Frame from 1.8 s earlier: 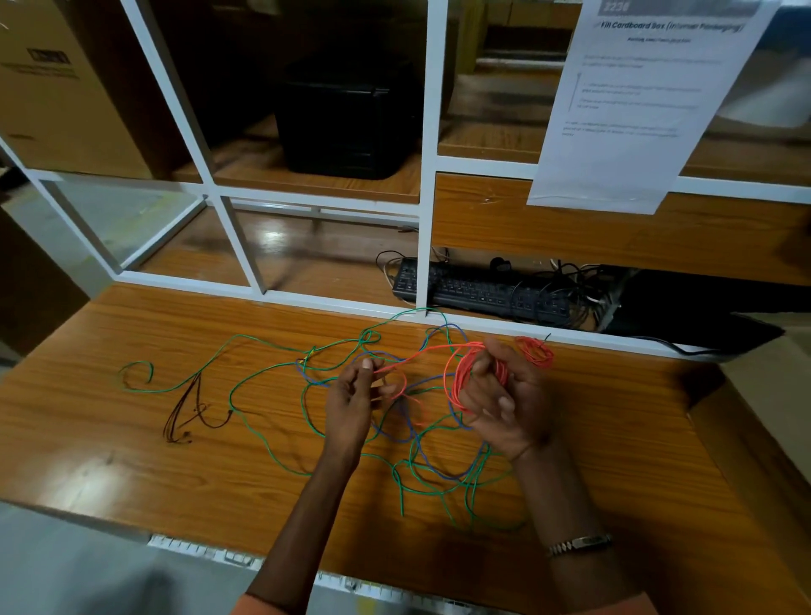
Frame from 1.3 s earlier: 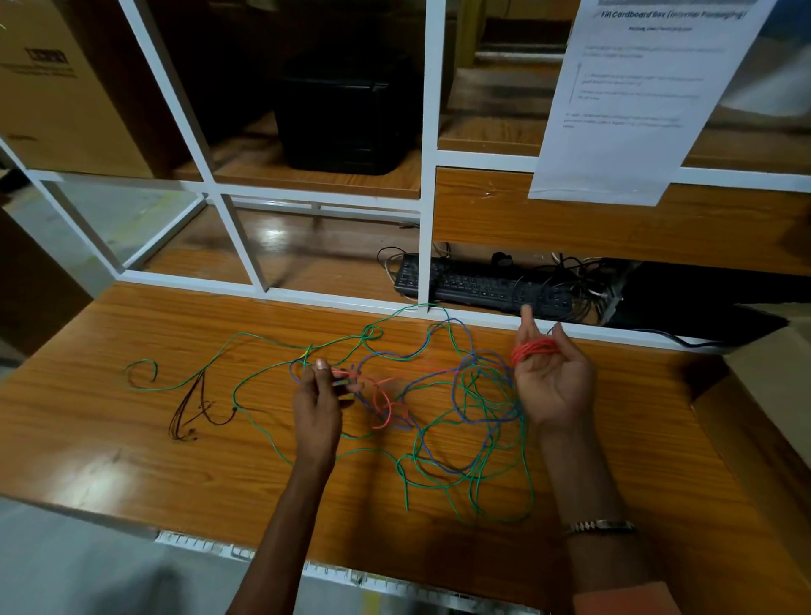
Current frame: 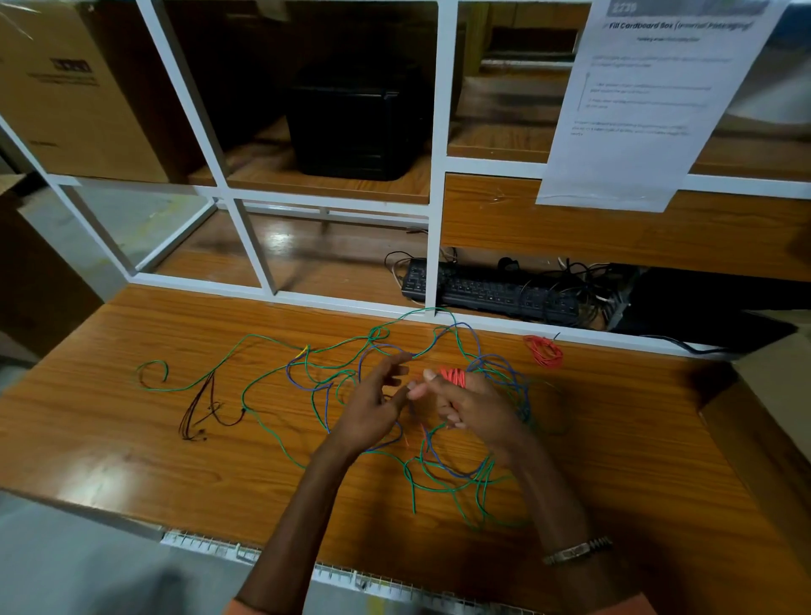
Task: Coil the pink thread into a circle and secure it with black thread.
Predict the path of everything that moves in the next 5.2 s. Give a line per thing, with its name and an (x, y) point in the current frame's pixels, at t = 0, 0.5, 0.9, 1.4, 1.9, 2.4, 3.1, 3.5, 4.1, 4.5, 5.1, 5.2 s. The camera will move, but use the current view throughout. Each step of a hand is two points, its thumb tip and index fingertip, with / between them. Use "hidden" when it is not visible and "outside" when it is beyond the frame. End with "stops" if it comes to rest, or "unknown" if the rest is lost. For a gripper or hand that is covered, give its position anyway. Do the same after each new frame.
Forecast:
pink thread: (451, 378) (506, 353) (484, 364) (413, 421) (475, 365) (541, 351) (435, 439) (506, 351) (426, 423) (433, 405) (458, 375) (453, 379)
left hand: (413, 385)/(412, 357) (424, 392)/(410, 414) (405, 374)/(400, 383) (302, 340)/(314, 352) (324, 373)/(321, 368) (373, 353)/(381, 357) (285, 309)/(321, 304) (380, 367)/(398, 398) (383, 336)/(400, 375) (390, 368)/(399, 363) (440, 406)/(440, 399) (441, 402)/(434, 395)
right hand: (430, 368)/(413, 392) (525, 321)/(498, 312) (444, 378)/(457, 389) (410, 411)/(429, 447) (491, 325)/(462, 359) (509, 344)/(499, 346) (404, 424)/(423, 484) (533, 317)/(480, 304) (414, 363)/(386, 434) (433, 376)/(427, 417) (470, 339)/(434, 336) (458, 342)/(421, 344)

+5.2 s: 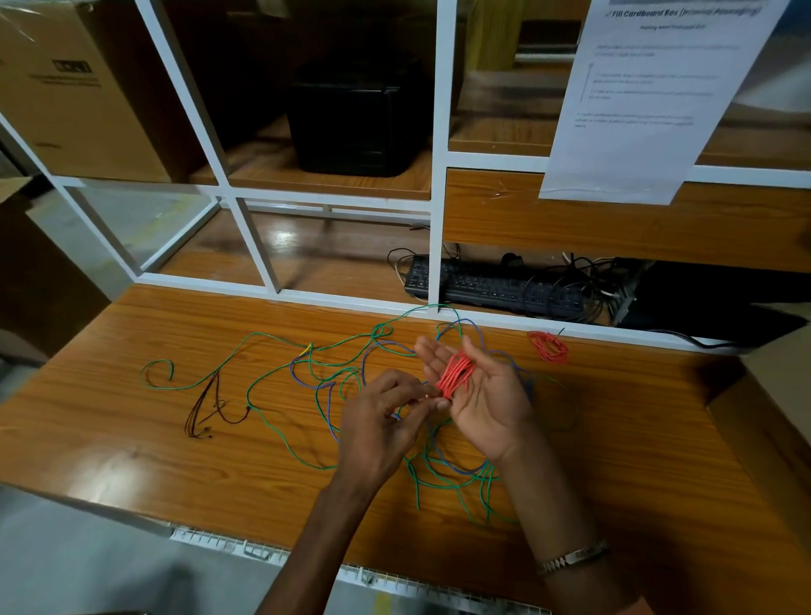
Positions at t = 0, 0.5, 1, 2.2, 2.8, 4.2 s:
pink thread: (455, 375) (431, 418) (429, 431) (391, 419) (391, 437) (269, 417)
left hand: (443, 399)/(436, 392) (442, 453)/(428, 361) (454, 439)/(434, 383) (394, 410)/(388, 390) (364, 415)/(382, 426) (245, 399)/(266, 397)
right hand: (459, 338)/(423, 340) (420, 365)/(392, 416) (422, 371)/(401, 428) (397, 400)/(380, 400) (385, 430)/(375, 417) (304, 378)/(303, 419)

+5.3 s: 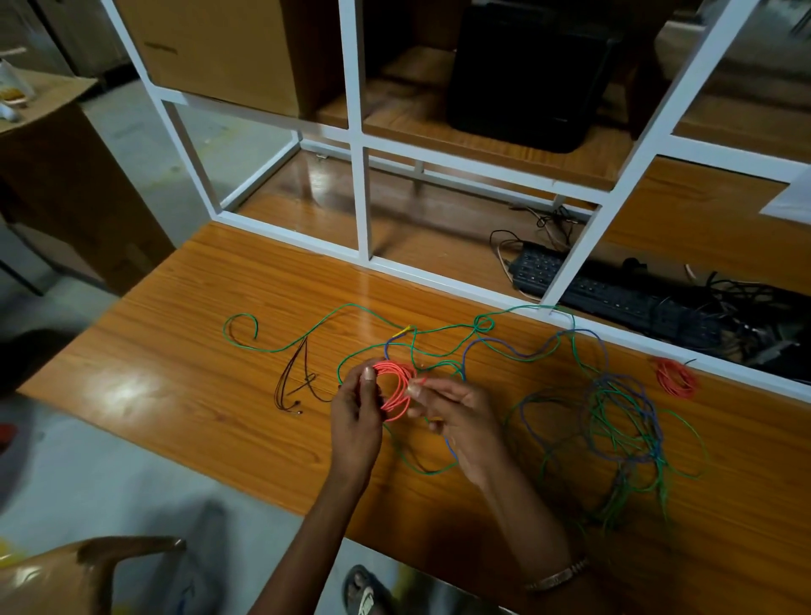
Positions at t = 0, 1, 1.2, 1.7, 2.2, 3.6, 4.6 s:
pink thread: (392, 389) (384, 407) (364, 410) (322, 431) (265, 433) (447, 349) (531, 415)
black tie: hidden hidden hidden hidden (302, 386) (479, 364) (539, 407)
left hand: (369, 367)/(389, 371) (367, 385)/(376, 369) (346, 387)/(355, 378) (303, 407)/(320, 414) (234, 423)/(247, 416) (431, 337)/(427, 324) (508, 401)/(511, 385)
right hand: (413, 389)/(412, 385) (383, 381)/(378, 366) (371, 386)/(364, 369) (324, 404)/(316, 397) (304, 395)/(315, 387) (507, 387)/(507, 399) (549, 420)/(551, 429)

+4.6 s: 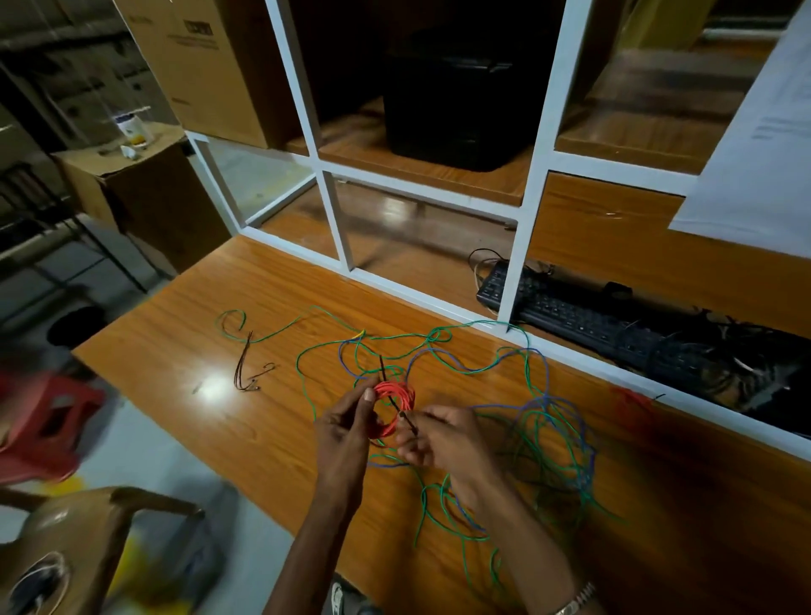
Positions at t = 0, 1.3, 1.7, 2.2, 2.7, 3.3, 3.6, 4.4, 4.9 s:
pink thread: (392, 408) (420, 420) (420, 420) (427, 424) (441, 429) (468, 448) (477, 486) (474, 446) (482, 441)
black tie: (394, 401) (439, 379) (441, 382) (447, 384) (452, 398) (477, 407) (511, 410) (506, 365) (522, 368)
left hand: (371, 392)/(378, 378) (404, 403)/(416, 388) (405, 402)/(417, 388) (415, 407)/(427, 390) (428, 405)/(443, 393) (458, 423)/(468, 403) (473, 448)/(487, 441) (465, 415)/(477, 405) (472, 409)/(483, 400)
right hand: (402, 414)/(401, 422) (453, 390)/(453, 413) (449, 395)/(451, 411) (454, 392)/(462, 410) (450, 398)/(465, 435) (470, 393)/(471, 384) (501, 362)/(503, 352) (486, 385)/(489, 388) (505, 371)/(507, 377)

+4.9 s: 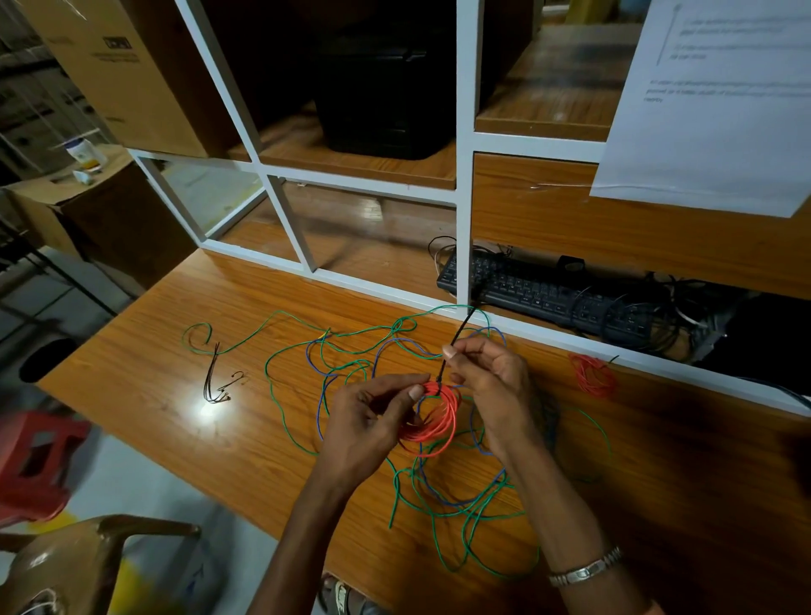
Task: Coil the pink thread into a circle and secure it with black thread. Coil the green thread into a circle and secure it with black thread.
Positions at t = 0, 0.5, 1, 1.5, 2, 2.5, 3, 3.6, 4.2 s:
pink thread: (430, 417) (418, 418) (495, 389) (540, 361) (530, 351) stops
black tie: (454, 342) (429, 371) (510, 340) (550, 336) (535, 323) stops
green thread: (466, 488) (466, 488) (466, 488) (466, 488) (466, 488) (462, 462) (429, 461) (411, 472) (404, 449)
left hand: (416, 388)/(426, 378) (403, 397)/(410, 386) (455, 397)/(454, 380) (441, 419)/(446, 409) (397, 448)/(404, 442) (401, 483)/(386, 491) (406, 489)/(393, 488) (403, 483)/(387, 482) (409, 451)/(407, 470)
right hand: (445, 348)/(447, 353) (435, 363)/(432, 366) (505, 389)/(518, 381) (546, 349)/(559, 351) (543, 366)/(545, 366) (521, 430)/(521, 425) (436, 452)/(437, 446) (412, 463)/(411, 457) (424, 402)/(425, 399)

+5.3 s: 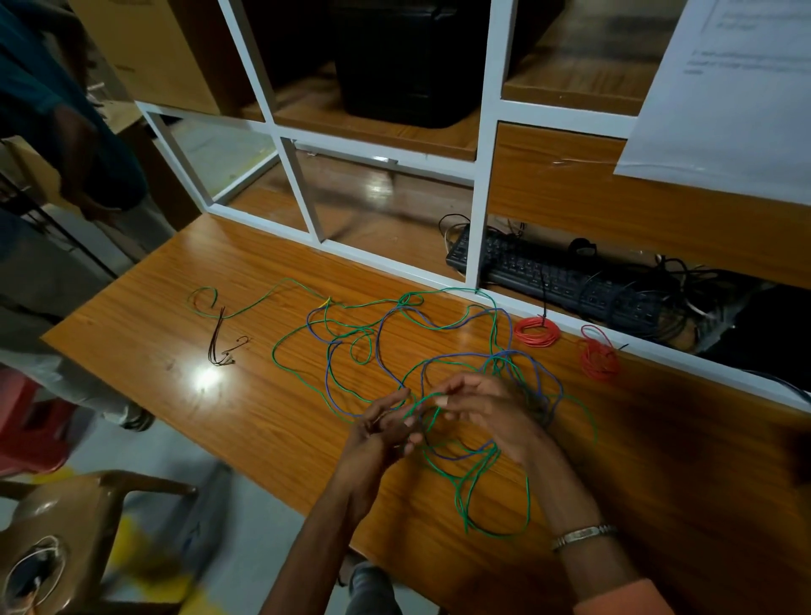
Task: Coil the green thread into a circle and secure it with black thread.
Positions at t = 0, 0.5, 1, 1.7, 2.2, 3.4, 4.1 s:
green thread: (428, 406) (432, 445) (434, 399) (448, 395) (460, 401) (441, 374) (445, 407)
left hand: (414, 425)/(412, 397) (406, 402)/(396, 382) (402, 377)/(411, 362) (429, 388)/(443, 407) (440, 404)/(435, 427) (425, 366)/(429, 388) (446, 323)/(454, 345)
right hand: (436, 404)/(436, 396) (452, 460)/(443, 449) (452, 392)/(457, 376) (488, 352)/(447, 342) (473, 347)/(457, 330) (495, 298)/(499, 338) (425, 364)/(420, 440)

